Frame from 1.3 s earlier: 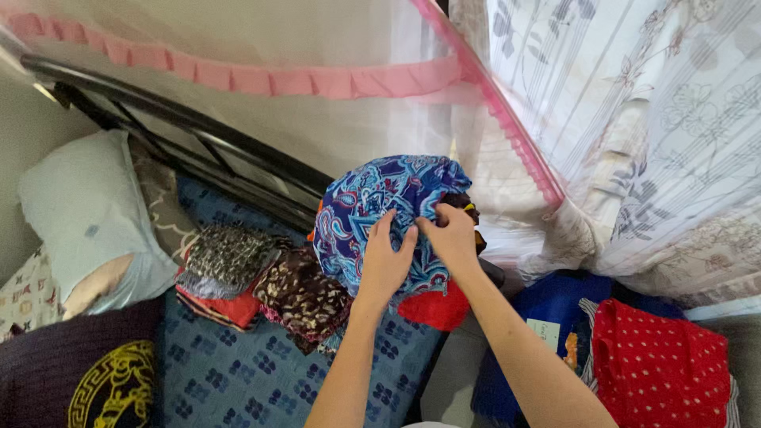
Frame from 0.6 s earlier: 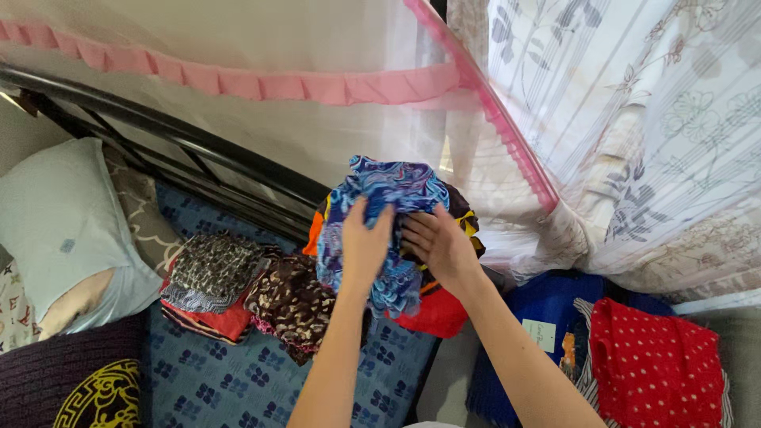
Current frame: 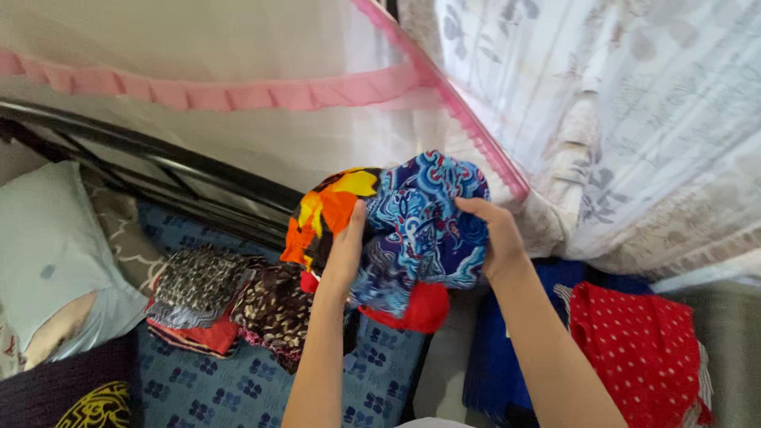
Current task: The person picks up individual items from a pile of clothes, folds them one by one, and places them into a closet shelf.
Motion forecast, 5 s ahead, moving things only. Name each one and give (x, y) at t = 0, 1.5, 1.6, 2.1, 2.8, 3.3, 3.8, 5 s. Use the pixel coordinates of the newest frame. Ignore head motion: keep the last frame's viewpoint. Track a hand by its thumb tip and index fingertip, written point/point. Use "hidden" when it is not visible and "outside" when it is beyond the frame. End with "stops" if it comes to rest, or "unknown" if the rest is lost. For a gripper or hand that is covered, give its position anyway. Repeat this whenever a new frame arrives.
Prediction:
blue paisley garment: (422, 228) (622, 336) (632, 346) (755, 325) (616, 393) (588, 346) (584, 345) (638, 345)
left hand: (361, 201)/(372, 206) (574, 274)/(590, 263) (593, 293)/(599, 277) (672, 259)/(700, 245) (562, 386)/(560, 367) (543, 348)/(520, 352) (552, 353)/(550, 373) (617, 325)/(592, 291)
right hand: (462, 202)/(445, 201) (681, 376)/(693, 365) (695, 375)/(693, 355) outside (675, 425)/(660, 403) (641, 378)/(654, 382) (646, 390)/(638, 392) (682, 363)/(673, 341)

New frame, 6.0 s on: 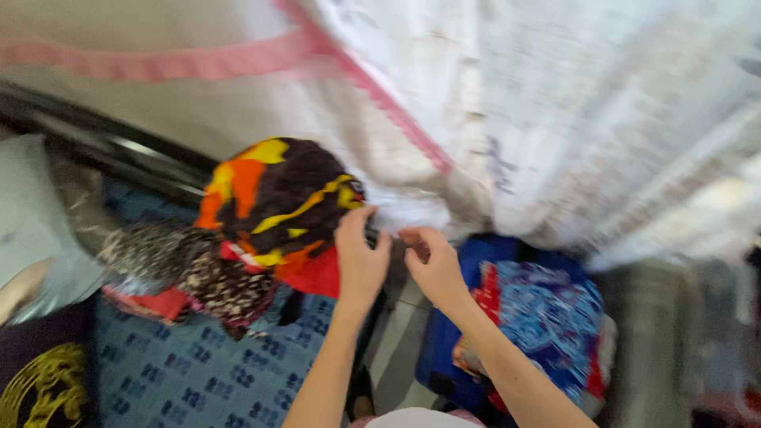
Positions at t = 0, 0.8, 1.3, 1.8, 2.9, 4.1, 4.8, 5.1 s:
black, orange and yellow garment: (279, 202) (283, 198) (277, 194) (264, 152) (491, 312) (528, 324) (525, 335) (525, 335)
left hand: (384, 233)/(373, 210) (245, 237)/(251, 222) (252, 231)/(263, 226) (246, 226)/(260, 214) (472, 297)/(471, 296) (494, 317)/(479, 288) (469, 284)/(448, 251) (332, 240)/(305, 224)
right hand: (411, 252)/(404, 232) (274, 227)/(271, 201) (259, 229)/(257, 187) (303, 151)/(302, 126) (555, 341)/(550, 318) (550, 365)/(549, 354) (483, 291)/(495, 265) (376, 263)/(371, 239)

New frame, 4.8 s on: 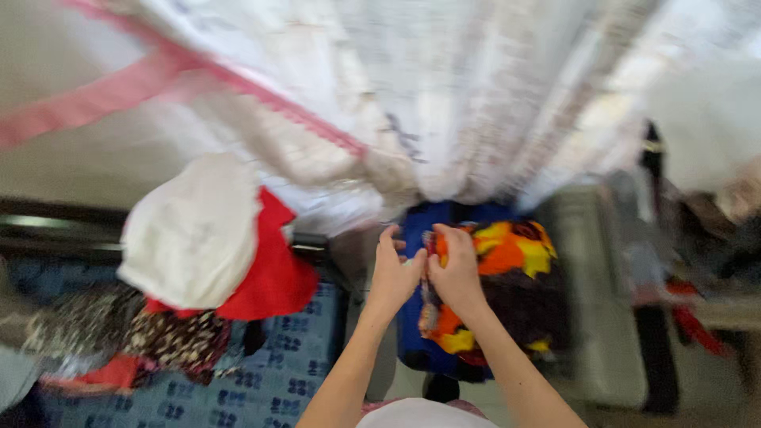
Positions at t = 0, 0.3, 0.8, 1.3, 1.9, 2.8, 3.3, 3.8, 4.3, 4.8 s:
white garment: (193, 235) (193, 235) (183, 234) (193, 201) (342, 231) (489, 240) (459, 287) (467, 260) (452, 266) (486, 235)
left hand: (421, 253)/(394, 228) (274, 253)/(240, 245) (180, 275)/(189, 269) (171, 231)/(222, 220) (347, 232)/(350, 209) (444, 264)/(442, 231) (447, 282)/(428, 269) (431, 237)/(417, 221) (436, 294)/(421, 288) (461, 250)/(452, 229)
right hand: (435, 255)/(439, 227) (323, 261)/(312, 239) (208, 286)/(200, 238) (249, 205)/(227, 173) (380, 256)/(373, 233) (534, 273)/(548, 249) (497, 290)/(512, 280) (497, 222)/(496, 207) (480, 290)/(515, 281) (527, 241)/(529, 225)

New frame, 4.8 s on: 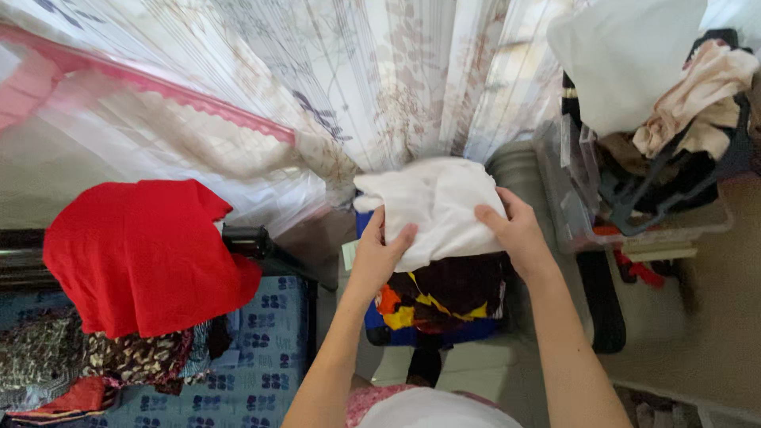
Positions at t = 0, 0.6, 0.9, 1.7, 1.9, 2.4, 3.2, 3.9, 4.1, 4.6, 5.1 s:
black, orange and yellow garment: (440, 295) (440, 295) (436, 286) (435, 316) (431, 304) (432, 303) outside outside outside outside outside
white garment: (434, 212) (435, 248) (440, 232) (434, 245) (434, 239) (433, 241) (452, 265) outside outside outside outside
red polka-dot garment: (376, 248) (376, 248) (376, 248) (427, 331) (430, 328) (434, 327) hidden hidden hidden hidden outside
left hand: (412, 231)/(403, 210) (420, 270)/(404, 277) (409, 231)/(418, 237) (412, 264)/(419, 274) (405, 256)/(413, 265) (401, 260)/(409, 265) (406, 271)/(420, 264) outside/(513, 368) outside/(599, 386) outside outside
right hand: (478, 212)/(480, 195) (459, 262)/(480, 270) (473, 222)/(467, 226) (468, 274)/(462, 283) (469, 259)/(467, 263) (464, 262)/(454, 263) (492, 297)/(483, 283) outside outside outside outside

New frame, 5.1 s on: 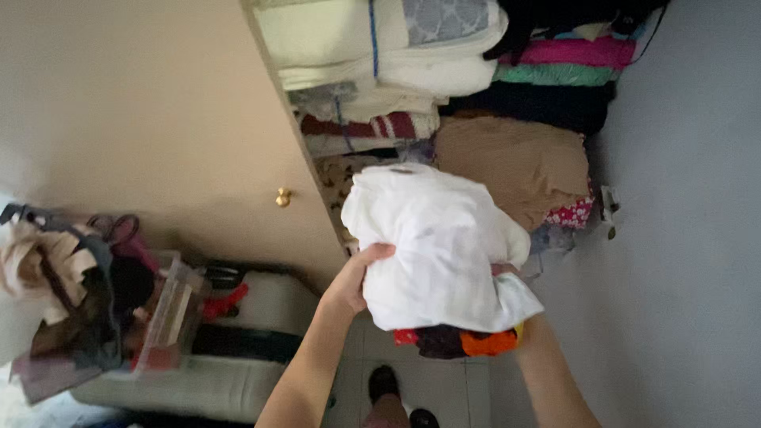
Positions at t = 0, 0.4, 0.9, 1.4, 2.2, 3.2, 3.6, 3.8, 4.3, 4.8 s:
black, orange and yellow garment: (464, 342) (460, 227) (409, 216) (396, 197) (385, 211) (393, 193) hidden hidden hidden hidden
white garment: (438, 247) (436, 162) (405, 160) (379, 159) (354, 157) (353, 153) (359, 161) (365, 153) (338, 166) (353, 161)
left hand: (392, 246)/(397, 245) (394, 166)/(390, 186) (362, 146)/(348, 146) (350, 153)/(329, 157) (383, 175)/(359, 177) (361, 173)/(363, 185) (380, 193)/(364, 203) (392, 181)/(354, 181) (366, 174)/(337, 163) (370, 178)/(335, 173)
right hand: (480, 262)/(474, 263) (475, 170)/(473, 176) (422, 176)/(417, 183) (394, 161)/(396, 169) (371, 183)/(363, 157) (370, 172)/(356, 147) (374, 165)/(365, 161) (346, 156)/(333, 137) (331, 166)/(328, 167) (332, 166)/(323, 148)

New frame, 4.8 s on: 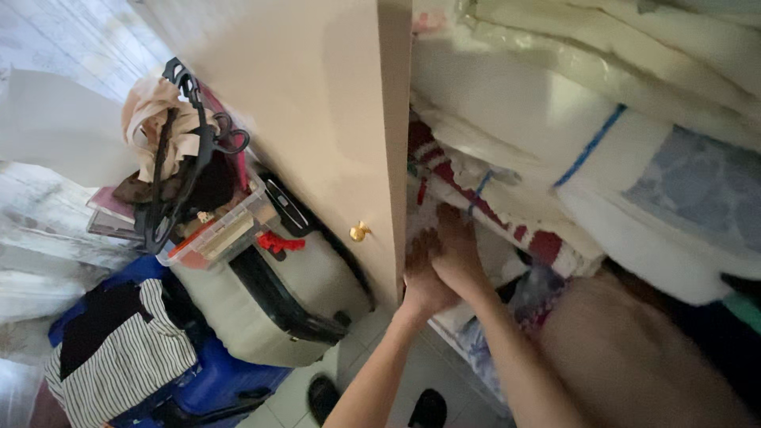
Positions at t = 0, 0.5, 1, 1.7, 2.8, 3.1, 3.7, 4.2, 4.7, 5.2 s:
white garment: (458, 250) (479, 265) hidden hidden hidden hidden hidden hidden hidden hidden
left hand: (465, 275)/(433, 233) (386, 302)/(394, 278) (176, 415)/(186, 390) outside outside outside outside outside outside outside
right hand: (431, 232)/(440, 202) (423, 288)/(429, 265) (199, 413)/(188, 404) outside outside outside outside outside (32, 410)/(56, 383) (92, 407)/(91, 369)

